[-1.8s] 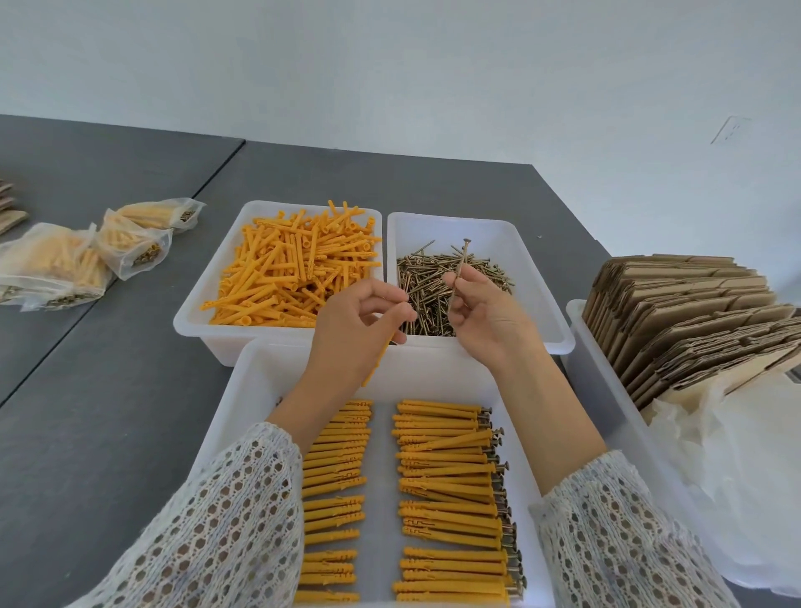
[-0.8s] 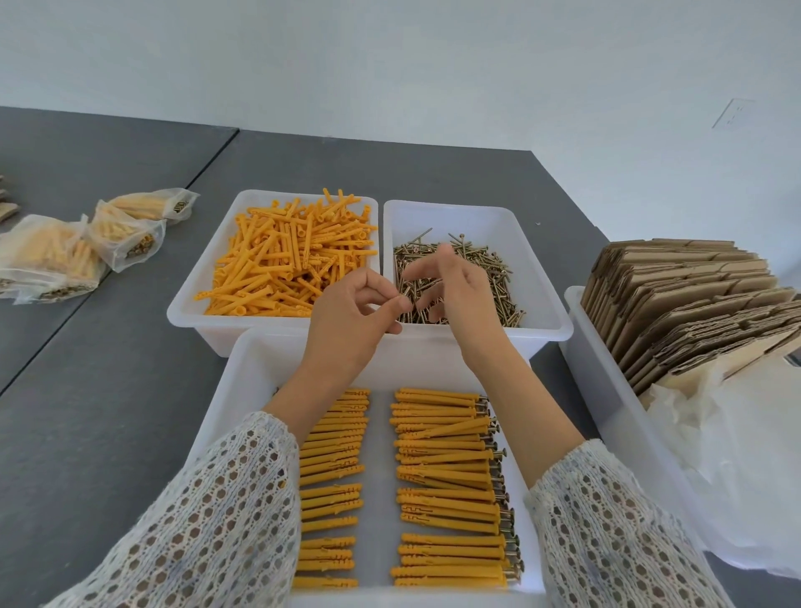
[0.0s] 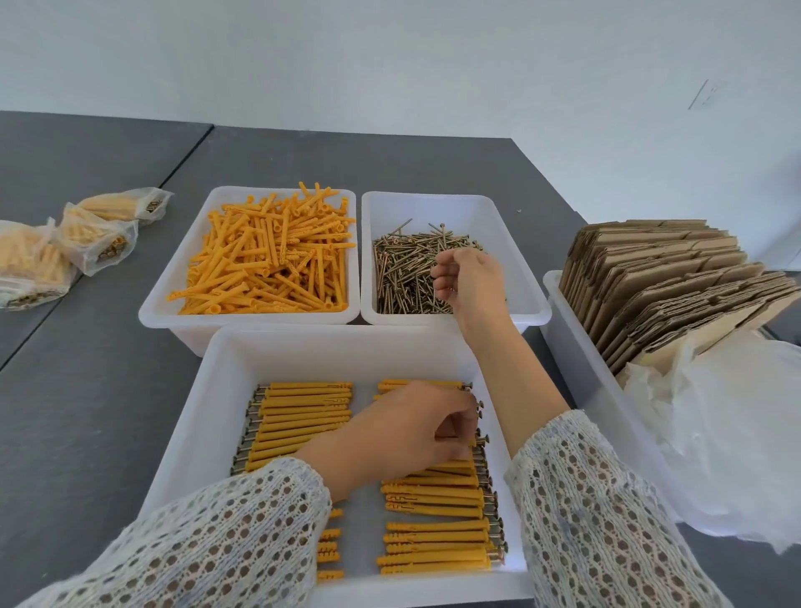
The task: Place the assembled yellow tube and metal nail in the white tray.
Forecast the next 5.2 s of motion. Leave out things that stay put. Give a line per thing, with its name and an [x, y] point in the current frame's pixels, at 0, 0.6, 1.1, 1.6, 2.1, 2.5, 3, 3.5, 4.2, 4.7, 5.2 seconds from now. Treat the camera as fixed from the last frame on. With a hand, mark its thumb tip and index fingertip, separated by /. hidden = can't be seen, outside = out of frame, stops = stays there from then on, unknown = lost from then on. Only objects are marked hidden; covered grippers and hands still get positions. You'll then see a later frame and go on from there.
yellow plastic tube: hidden hidden hidden hidden [334, 272] [343, 279] [345, 280] [347, 288] [418, 354] hidden hidden
metal nail: hidden hidden hidden hidden hidden [418, 251] [398, 269] [375, 288] [442, 353] hidden hidden
left hand: [470, 447]/[470, 437] [326, 297]/[314, 282] [328, 292]/[330, 304] [329, 296]/[329, 304] [326, 275]/[328, 277] [330, 284]/[345, 280] [316, 289]/[352, 270] [319, 291]/[357, 279] [419, 354]/[420, 355] [415, 321]/[424, 324] [345, 290]/[332, 302]
right hand: [457, 267]/[435, 263] [416, 291]/[426, 318] [416, 293]/[428, 318] [421, 279]/[432, 304] [423, 264]/[420, 258] [418, 262]/[432, 243] [406, 264]/[387, 263] [381, 279]/[368, 286] [454, 259]/[439, 256] [426, 291]/[433, 301] [425, 297]/[432, 298]

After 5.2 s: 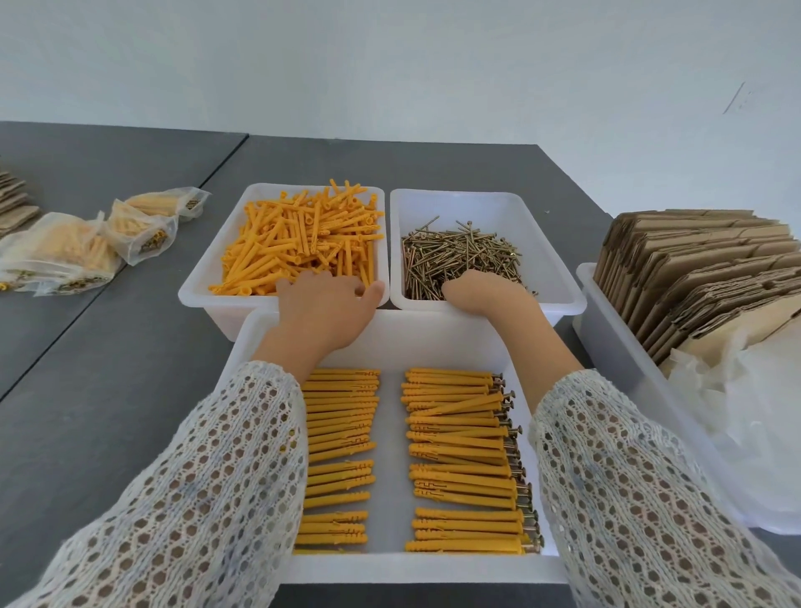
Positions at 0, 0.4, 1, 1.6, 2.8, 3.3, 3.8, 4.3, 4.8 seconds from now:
yellow plastic tube: hidden hidden [363, 276] [383, 259] [394, 252] [395, 250] [400, 255] [394, 268] hidden
metal nail: hidden hidden hidden [454, 225] [458, 227] [461, 230] [434, 232] [419, 217] hidden
left hand: [376, 277]/[361, 292] [359, 274]/[347, 307] [371, 279]/[377, 274] [387, 259]/[389, 259] [393, 257]/[380, 256] [395, 253]/[380, 255] [398, 262]/[389, 248] [402, 248]/[412, 249] [480, 415]/[475, 410]
right hand: [454, 288]/[461, 291] [470, 276]/[468, 282] [473, 256]/[455, 245] [460, 229]/[449, 219] [480, 228]/[470, 214] [489, 229]/[481, 216] [443, 234]/[429, 226] [443, 246]/[426, 202] outside

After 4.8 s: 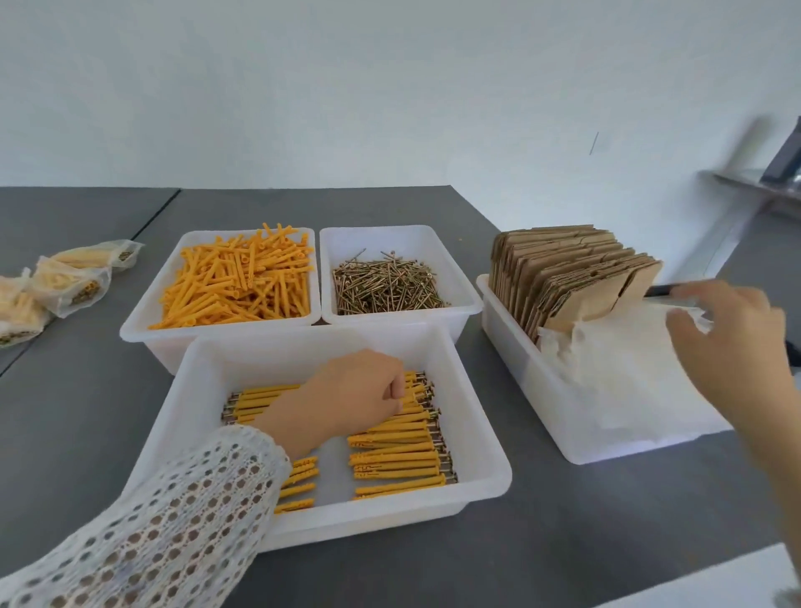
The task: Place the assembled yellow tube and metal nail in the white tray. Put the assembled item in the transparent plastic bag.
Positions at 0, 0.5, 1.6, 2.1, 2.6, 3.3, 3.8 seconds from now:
transparent plastic bag: hidden [658, 371] [446, 398] [403, 459] [365, 470] [352, 381] [338, 407]
left hand: [403, 401]/[398, 397] [404, 388]/[401, 386] [460, 323]/[448, 360] [443, 372]/[426, 410] [429, 409]/[416, 423] [356, 394]/[363, 330] [356, 442]/[352, 348]
right hand: [673, 309]/[670, 295] [698, 351]/[739, 358] [509, 336]/[517, 316] [436, 373]/[431, 366] [436, 398]/[443, 408] [375, 335]/[369, 337] [399, 416]/[391, 402]

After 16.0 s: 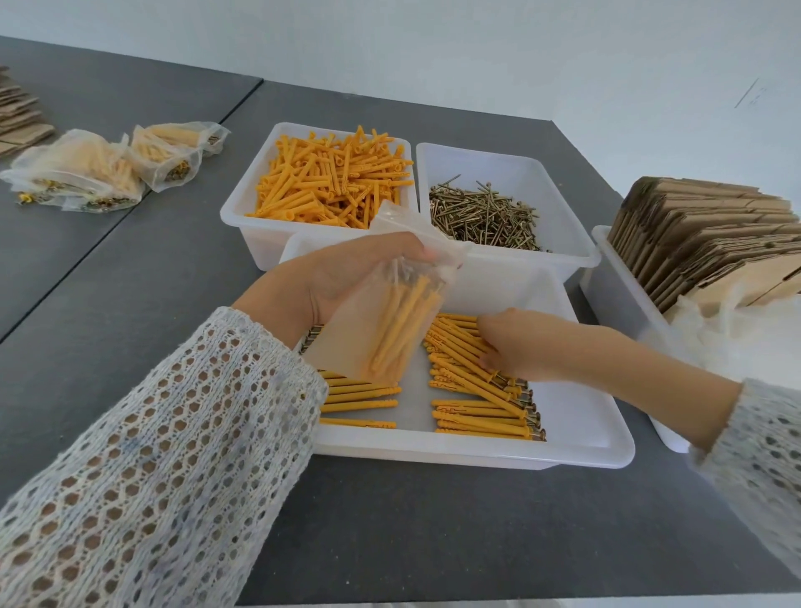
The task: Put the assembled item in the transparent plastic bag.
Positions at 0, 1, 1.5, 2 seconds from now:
transparent plastic bag: [390, 307] [394, 318] stops
pair of yellow tubes with nails: hidden [507, 216] [413, 320] [401, 336]
left hand: [433, 260]/[453, 272] [443, 287]/[454, 281] [442, 295]/[447, 289] [425, 285]/[428, 289]
right hand: [476, 356]/[492, 356] [549, 209]/[534, 238] [462, 229]/[417, 236] [465, 375]/[491, 362]

